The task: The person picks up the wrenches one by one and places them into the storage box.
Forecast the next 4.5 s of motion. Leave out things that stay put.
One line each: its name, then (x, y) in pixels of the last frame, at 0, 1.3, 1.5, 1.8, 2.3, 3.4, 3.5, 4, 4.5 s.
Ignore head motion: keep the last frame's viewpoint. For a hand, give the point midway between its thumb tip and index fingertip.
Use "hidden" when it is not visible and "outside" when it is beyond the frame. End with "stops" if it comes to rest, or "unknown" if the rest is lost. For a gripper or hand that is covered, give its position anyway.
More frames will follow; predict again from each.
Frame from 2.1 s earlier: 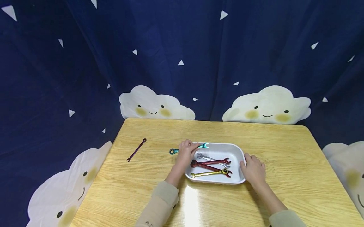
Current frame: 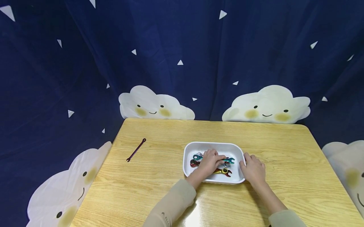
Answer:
teal combination wrench: (214, 159) (217, 165) (217, 165) (217, 166) stops
left hand: (227, 160) (230, 167) (230, 167) (230, 168) (230, 168) (229, 167) (229, 167) (226, 161) (220, 152)

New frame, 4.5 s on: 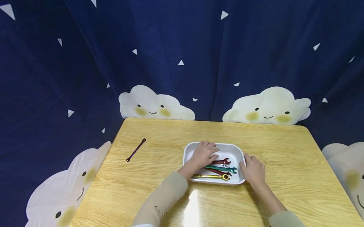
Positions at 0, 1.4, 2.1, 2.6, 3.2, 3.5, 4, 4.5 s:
left hand: (220, 153) (188, 138) (171, 138) (160, 139) (151, 142) (148, 143) (145, 145) (144, 145)

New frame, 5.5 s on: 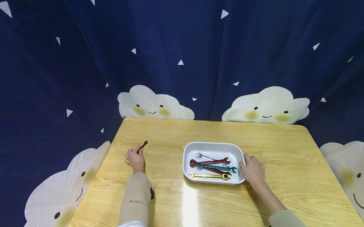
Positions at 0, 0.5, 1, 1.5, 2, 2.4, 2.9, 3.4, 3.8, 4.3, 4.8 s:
small purple wrench: (137, 152) (137, 152) (138, 153) (138, 152) (140, 151) (144, 148) (150, 146) (158, 143) (165, 140) (173, 140) (182, 142)
left hand: (143, 147) (143, 147) (144, 147) (144, 147) (146, 146) (150, 143) (157, 141) (164, 139) (173, 137) (181, 138) (190, 139)

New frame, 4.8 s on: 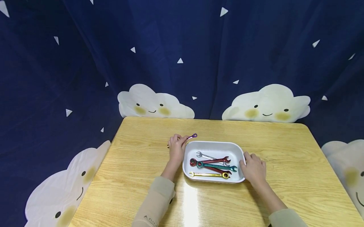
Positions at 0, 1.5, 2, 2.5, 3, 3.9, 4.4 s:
small purple wrench: (182, 141) (201, 146) (204, 149) (206, 151) (206, 153) stops
left hand: (190, 138) (210, 146) (213, 149) (214, 151) stops

